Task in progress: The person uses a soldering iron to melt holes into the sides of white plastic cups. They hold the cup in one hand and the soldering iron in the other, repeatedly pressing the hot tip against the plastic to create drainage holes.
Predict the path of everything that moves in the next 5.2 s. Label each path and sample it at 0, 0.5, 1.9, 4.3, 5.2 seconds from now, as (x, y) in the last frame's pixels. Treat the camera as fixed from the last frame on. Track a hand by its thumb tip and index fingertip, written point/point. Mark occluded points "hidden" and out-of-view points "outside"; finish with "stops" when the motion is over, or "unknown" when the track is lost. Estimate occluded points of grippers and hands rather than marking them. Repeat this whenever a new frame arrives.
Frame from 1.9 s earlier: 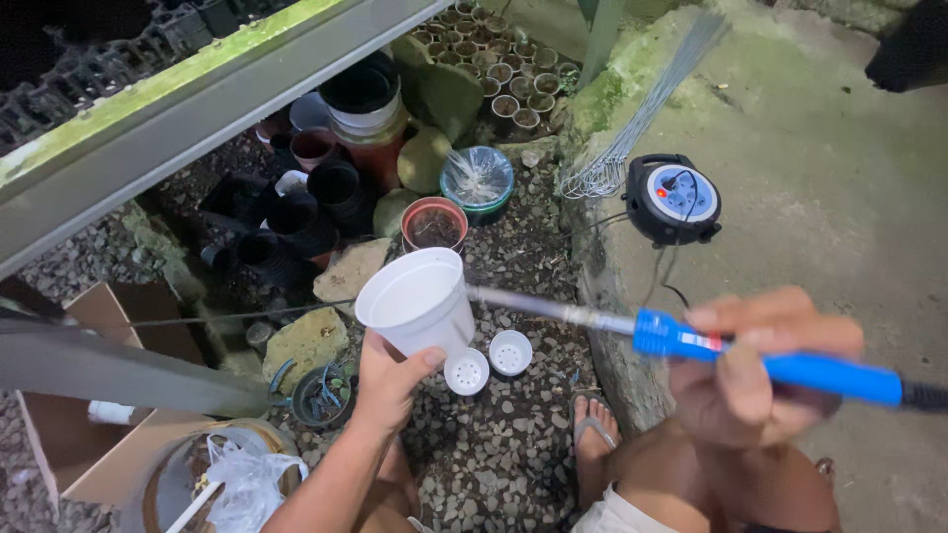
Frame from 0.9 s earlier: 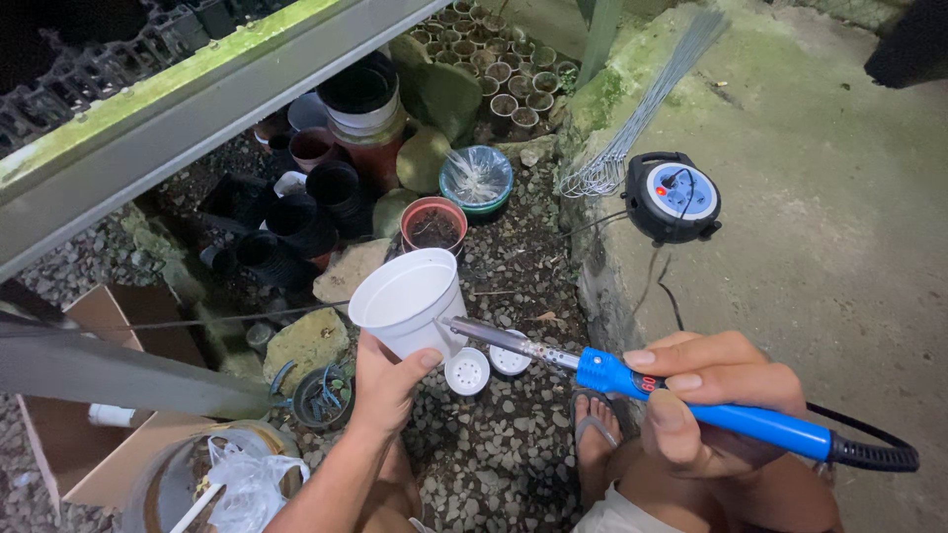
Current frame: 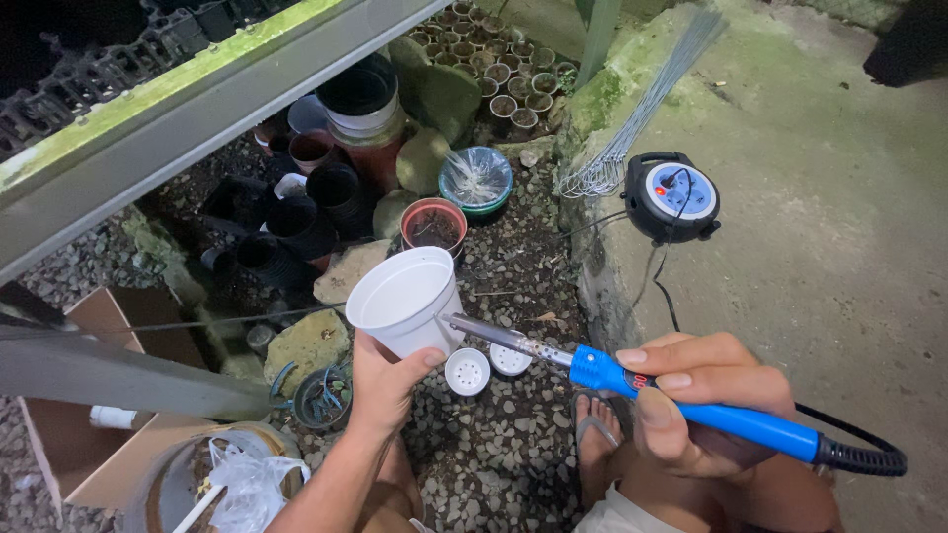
blue soldering iron: (641, 385) (640, 383) (721, 354) (581, 215) (622, 251)
white plastic cup: (407, 302) (406, 302) (405, 306) outside outside
left hand: (441, 352)/(403, 286) (443, 352)/(402, 286) (411, 353)/(402, 287) outside outside
right hand: (647, 397)/(691, 374) (646, 397)/(687, 373) (772, 367)/(803, 359) (595, 209)/(586, 212) (629, 238)/(643, 238)

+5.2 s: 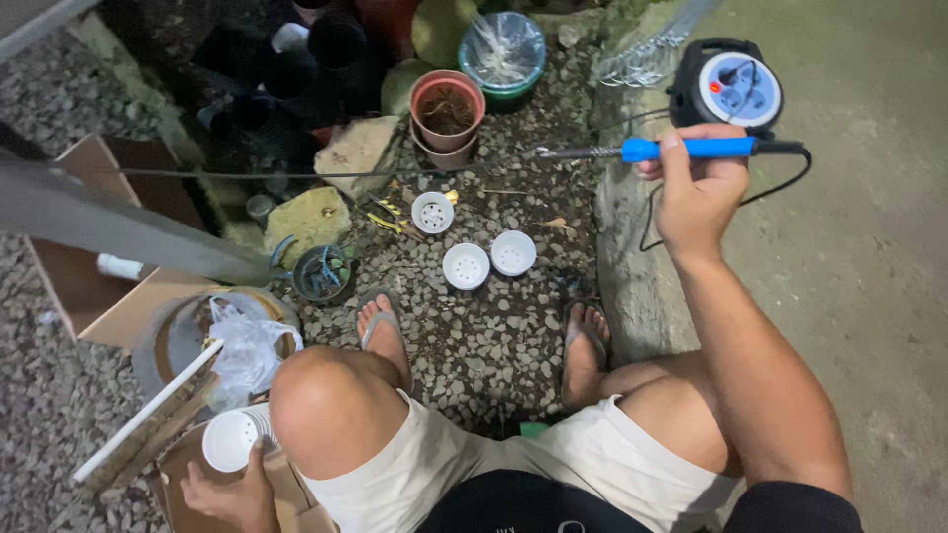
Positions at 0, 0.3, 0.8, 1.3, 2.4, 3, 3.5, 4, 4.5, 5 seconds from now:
blue soldering iron: (659, 150) (656, 150) (655, 159) (648, 164) (651, 106) (630, 97) (755, 292) (709, 292) (708, 283) (705, 280)
white plastic cup: (512, 253) (512, 253) (512, 253) (512, 253) (518, 212) (507, 193) (424, 170) stops
left hand: (256, 417)/(166, 446) (216, 383)/(164, 382) (493, 254)/(485, 244) (508, 232)/(508, 237) (495, 202)/(503, 188) (513, 242)/(481, 165) (430, 210)/(399, 139) (432, 215)/(392, 136) (436, 214)/(399, 138) (439, 216)/(401, 137)
right hand: (670, 134)/(687, 136) (652, 137)/(666, 138) (649, 147)/(663, 148) (638, 157)/(656, 153) (636, 98)/(649, 90) (622, 91)/(643, 83) (800, 296)/(833, 289) (740, 297)/(774, 289) (736, 283)/(772, 277) (734, 275)/(768, 273)

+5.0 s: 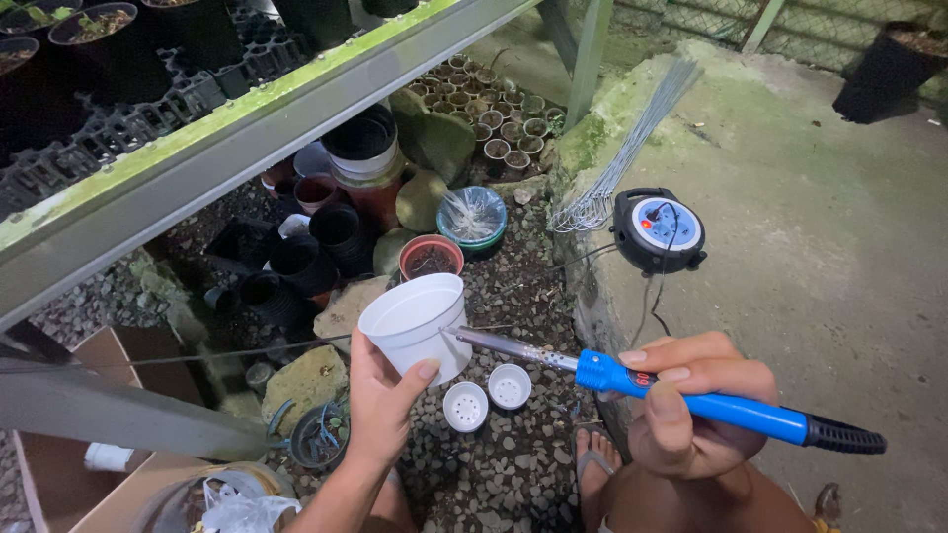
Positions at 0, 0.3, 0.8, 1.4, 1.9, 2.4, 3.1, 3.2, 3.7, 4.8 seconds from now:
blue soldering iron: (649, 385) (647, 385) (643, 391) (641, 388) (638, 387) (687, 382) (649, 277) (649, 277) (658, 306) (618, 247)
white plastic cup: (416, 327) (416, 327) (415, 326) (416, 324) (416, 324) (410, 322) (426, 333) (422, 329) (442, 343) (387, 300)
left hand: (434, 361)/(397, 302) (434, 361)/(397, 303) (436, 361)/(396, 305) (438, 359)/(395, 303) (438, 360)/(395, 305) (417, 351)/(393, 299) (418, 348)/(427, 310) (414, 348)/(426, 310) (447, 402)/(429, 319) (395, 324)/(387, 282)
right hand: (668, 377)/(691, 372) (665, 381)/(689, 373) (656, 390)/(682, 379) (653, 389)/(679, 375) (647, 391)/(675, 375) (715, 377)/(740, 369) (670, 267)/(675, 268) (672, 266)/(675, 268) (690, 309)/(697, 302) (633, 247)/(647, 241)

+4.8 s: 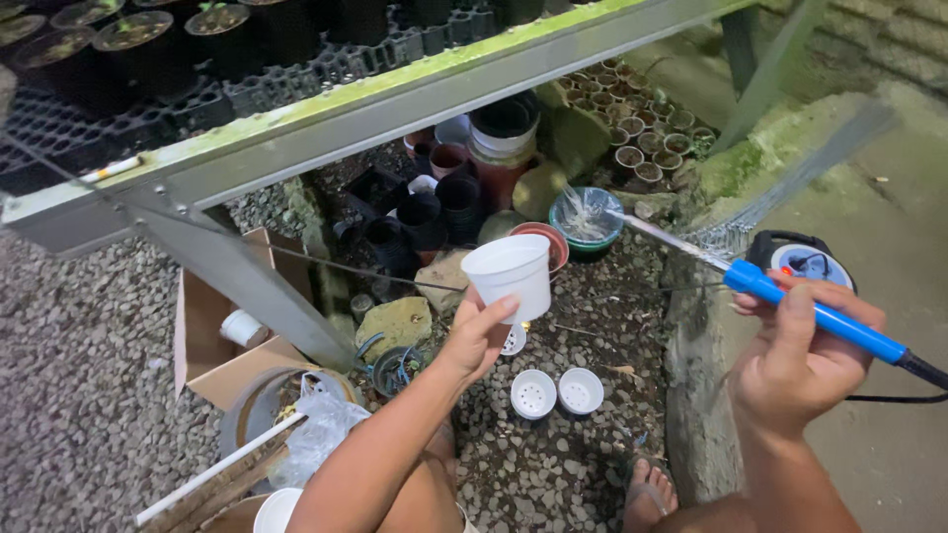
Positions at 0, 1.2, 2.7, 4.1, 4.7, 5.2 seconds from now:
blue soldering iron: (778, 293) (743, 252) (819, 483) (817, 512) (620, 168) (507, 144)
white plastic cup: (510, 277) (483, 271) (565, 324) (550, 307) (499, 311) (473, 326)
left hand: (511, 301)/(510, 261) (494, 301)/(477, 249) (563, 380)/(560, 306) (566, 368)/(539, 286) (519, 370)/(487, 291) (493, 388)/(454, 301)
right hand: (797, 298)/(817, 296) (761, 251)/(768, 250) (851, 520)/(898, 512) outside (620, 177)/(630, 158) (500, 154)/(501, 137)

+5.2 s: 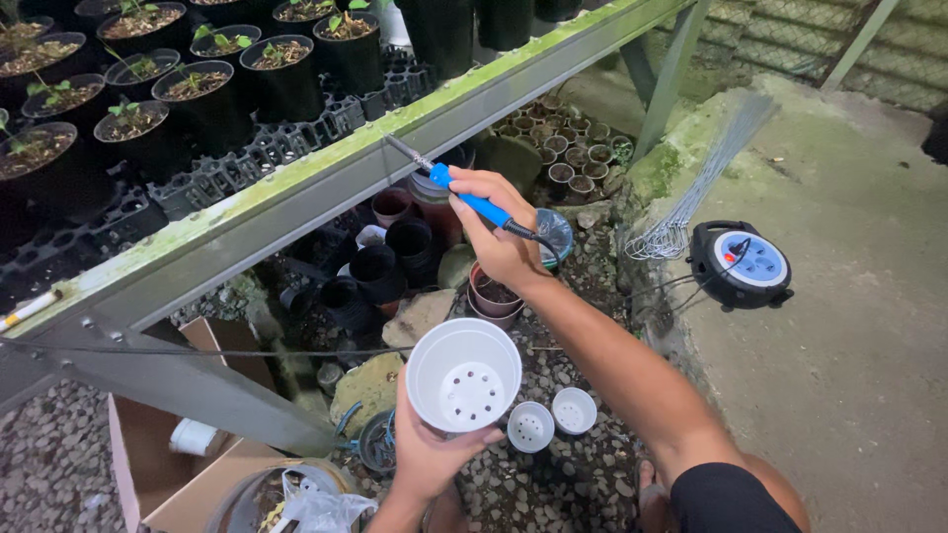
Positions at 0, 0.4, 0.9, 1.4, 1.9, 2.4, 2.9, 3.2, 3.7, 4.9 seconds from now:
blue soldering iron: (462, 192) (459, 194) (491, 221) (489, 216) (487, 220) (488, 216) (648, 232) (790, 333) (855, 346) (802, 476)
white plastic cup: (464, 376) (459, 373) (474, 372) (474, 374) (478, 368) (478, 366) (470, 350) (494, 366) (553, 396) (535, 343)
left hand: (498, 435)/(438, 355) (494, 429)/(438, 354) (506, 431)/(452, 352) (504, 434)/(453, 352) (506, 428)/(459, 349) (510, 425)/(461, 349) (504, 407)/(452, 337) (520, 432)/(480, 346) (561, 467)/(547, 361) (562, 383)/(513, 321)
right hand: (457, 202)/(455, 186) (453, 205)/(451, 191) (491, 218)/(498, 211) (491, 216)/(496, 211) (481, 228)/(489, 217) (502, 214)/(505, 218) (682, 230)/(680, 222) (827, 343)/(847, 331) (914, 361)/(913, 353) (811, 498)/(854, 484)

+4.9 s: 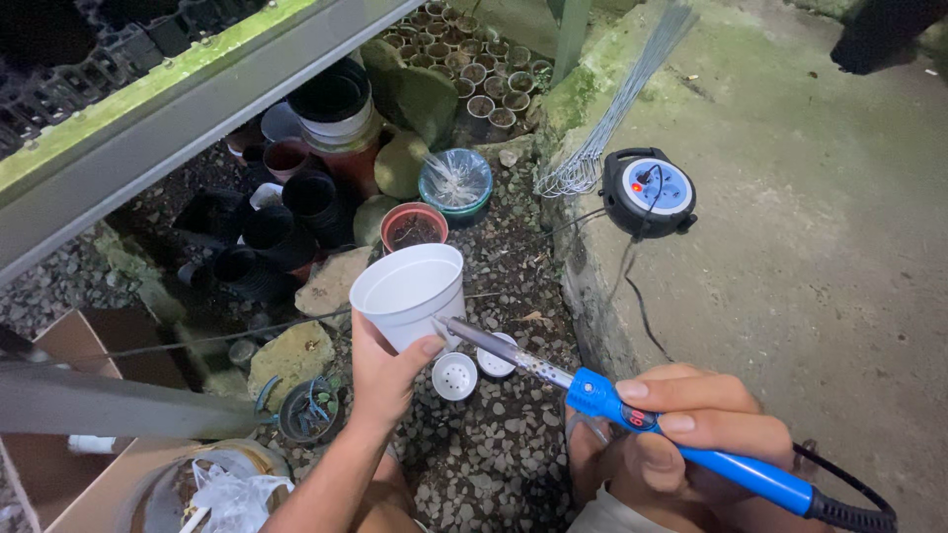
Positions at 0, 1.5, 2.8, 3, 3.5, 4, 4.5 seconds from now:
blue soldering iron: (637, 417) (628, 405) (699, 375) (702, 298) (674, 229) (668, 224) (582, 273)
white plastic cup: (412, 299) (411, 295) (411, 283) (416, 286) (430, 304) (435, 320) (451, 344)
left hand: (437, 340)/(392, 276) (445, 336)/(390, 271) (436, 314)/(392, 260) (419, 311)/(400, 260) (440, 345)/(443, 279) (454, 380)/(448, 296) (453, 415)/(451, 311)
right hand: (644, 439)/(682, 420) (631, 431)/(673, 407) (718, 384)/(760, 374) (736, 301)/(759, 294) (714, 225)/(715, 222) (717, 220)/(710, 211) (628, 261)/(617, 251)

